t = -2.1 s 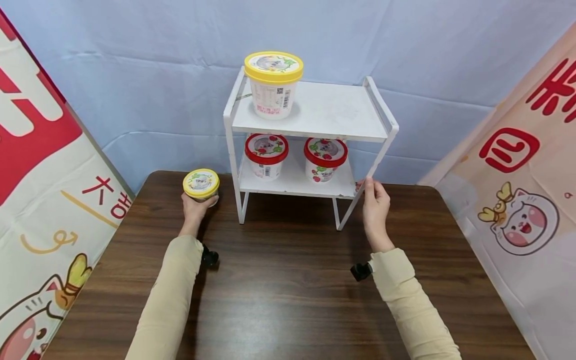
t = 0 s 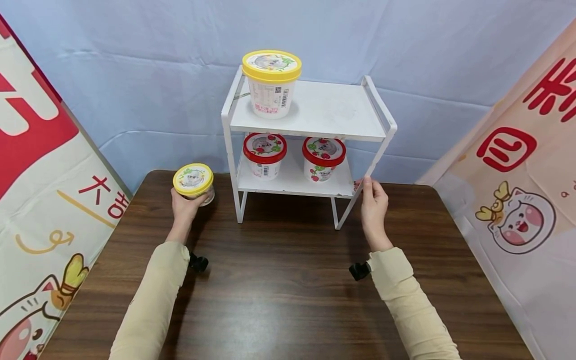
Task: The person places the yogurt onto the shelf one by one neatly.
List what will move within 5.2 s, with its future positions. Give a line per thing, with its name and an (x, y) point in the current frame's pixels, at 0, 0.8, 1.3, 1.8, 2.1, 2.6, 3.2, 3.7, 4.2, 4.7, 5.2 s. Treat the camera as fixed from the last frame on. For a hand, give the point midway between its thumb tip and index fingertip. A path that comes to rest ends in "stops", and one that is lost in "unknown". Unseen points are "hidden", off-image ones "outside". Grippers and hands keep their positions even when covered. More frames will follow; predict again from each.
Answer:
yogurt tub with yellow lid: (194, 185) (191, 185) (190, 186) (191, 188) (194, 191) (197, 194) (205, 197) (216, 198) (228, 199) (239, 200) (249, 201)
left hand: (203, 188) (200, 189) (198, 190) (199, 190) (201, 193) (203, 197) (213, 200) (224, 201) (234, 202) (245, 202) (255, 204)

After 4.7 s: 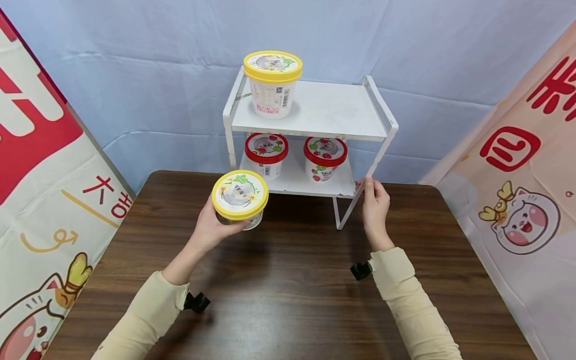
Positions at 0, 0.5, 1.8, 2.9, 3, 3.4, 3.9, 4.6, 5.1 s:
yogurt tub with yellow lid: (240, 200) (251, 201) (283, 199) (300, 181) (302, 180) (308, 172) (314, 163) (322, 141) (327, 123)
left hand: (247, 202) (256, 204) (286, 202) (301, 186) (302, 185) (307, 178) (312, 168) (318, 149) (324, 130)

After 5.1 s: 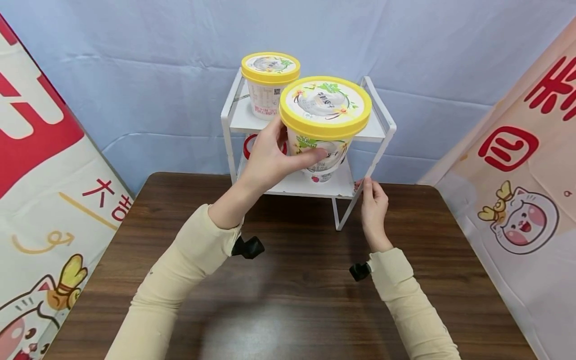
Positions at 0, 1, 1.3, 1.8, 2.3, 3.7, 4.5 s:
yogurt tub with yellow lid: (324, 124) (338, 95) (341, 87) (345, 79) (341, 81) (340, 89) (339, 86)
left hand: (322, 131) (335, 100) (338, 93) (343, 87) (343, 85) (341, 87) (332, 90)

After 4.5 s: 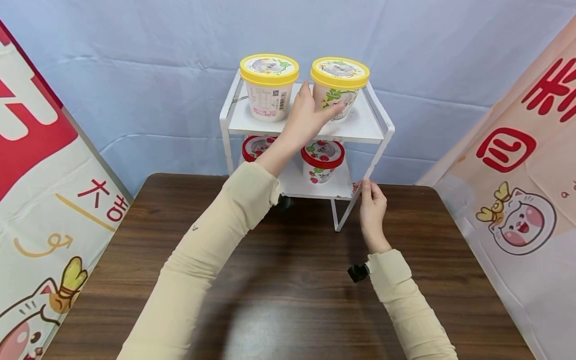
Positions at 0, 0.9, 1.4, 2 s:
left hand: (331, 91) (344, 128) (336, 174) (311, 201)

